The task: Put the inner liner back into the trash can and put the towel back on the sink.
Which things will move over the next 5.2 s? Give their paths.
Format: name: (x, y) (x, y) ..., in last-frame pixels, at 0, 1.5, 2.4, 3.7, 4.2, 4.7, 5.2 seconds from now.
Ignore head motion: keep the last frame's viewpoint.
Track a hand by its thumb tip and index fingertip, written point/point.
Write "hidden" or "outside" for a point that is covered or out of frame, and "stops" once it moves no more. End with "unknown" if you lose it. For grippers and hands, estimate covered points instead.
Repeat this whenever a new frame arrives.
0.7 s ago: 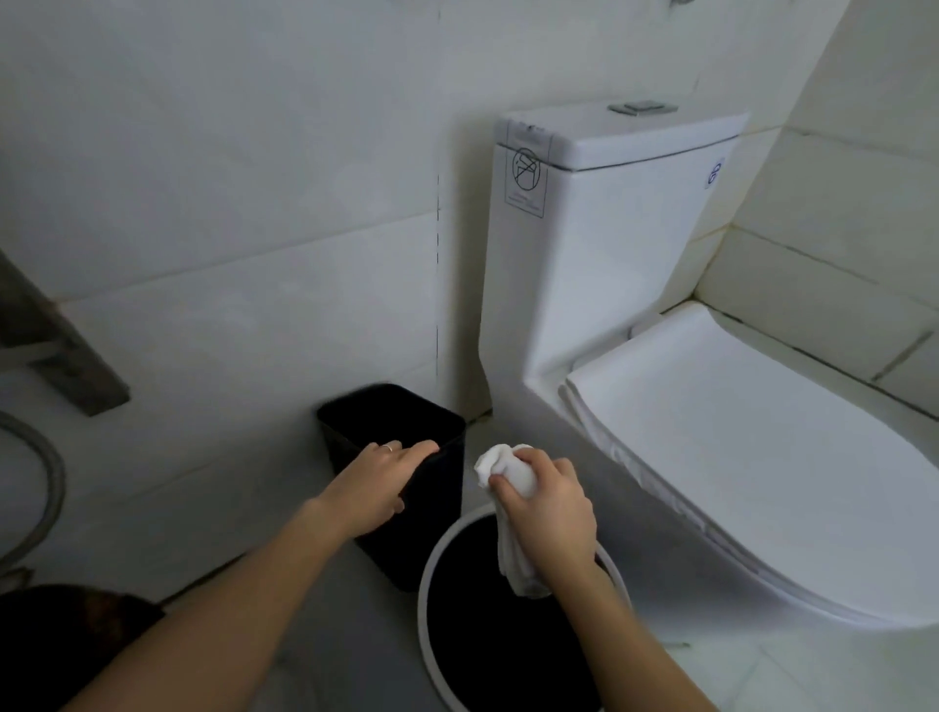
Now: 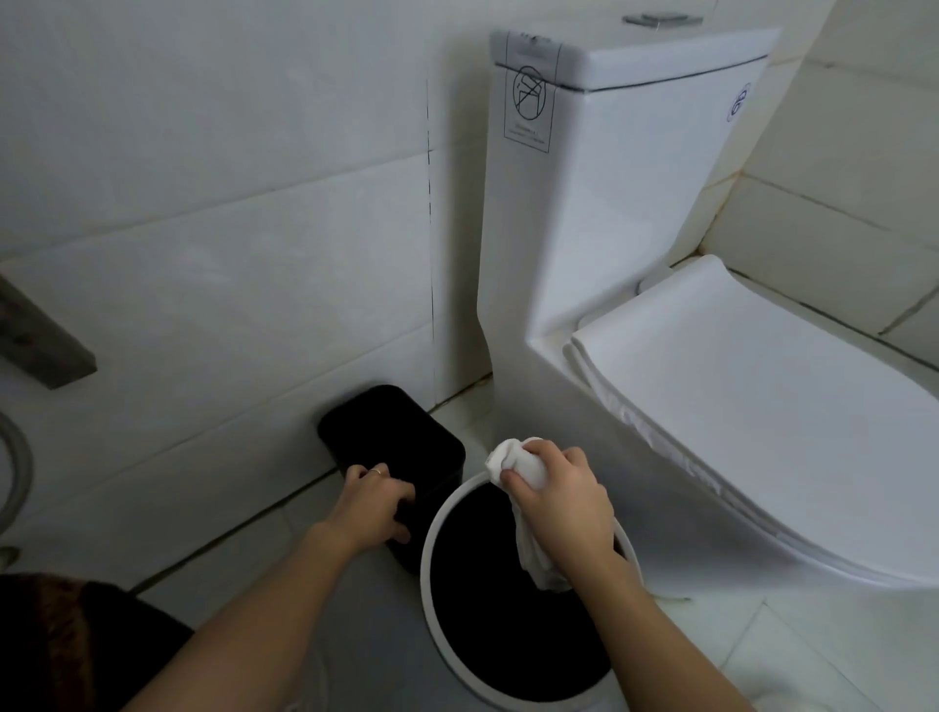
small white towel: (528, 511) (576, 450) (599, 106) hidden hidden hidden hidden
left hand: (411, 537)/(410, 504) (544, 399)/(541, 357) (539, 60)/(516, 90) unknown
right hand: (509, 465)/(523, 444) (535, 402)/(551, 377) outside/(542, 28) unknown

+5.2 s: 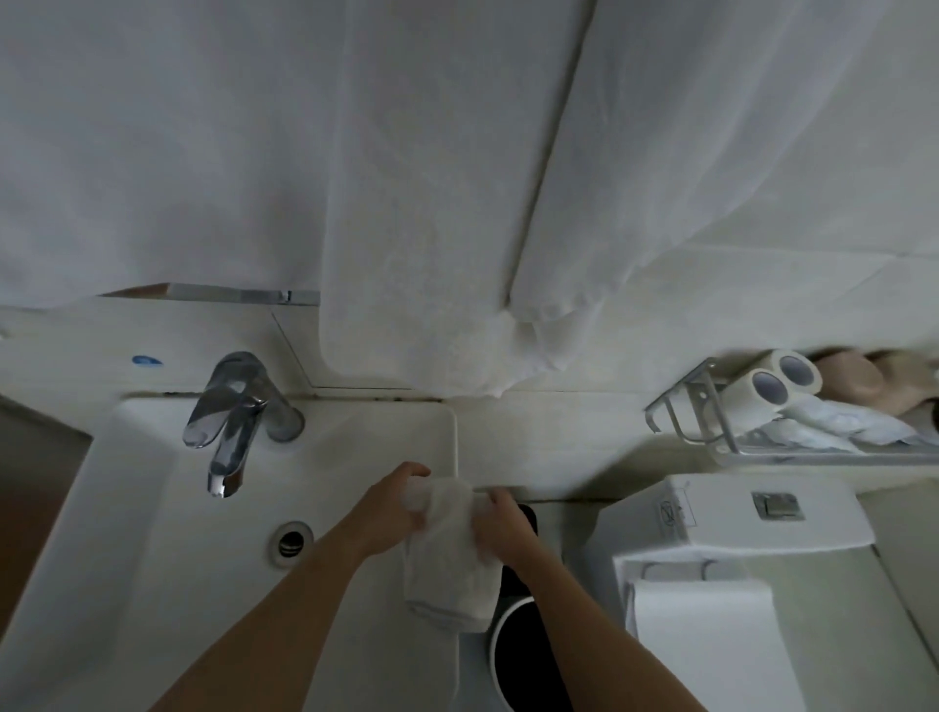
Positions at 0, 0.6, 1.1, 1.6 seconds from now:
left hand: (426, 524)/(428, 476) (447, 600)/(431, 475) stops
right hand: (477, 515)/(485, 495) (458, 544)/(493, 489) (438, 566)/(481, 501) (448, 542)/(472, 500)

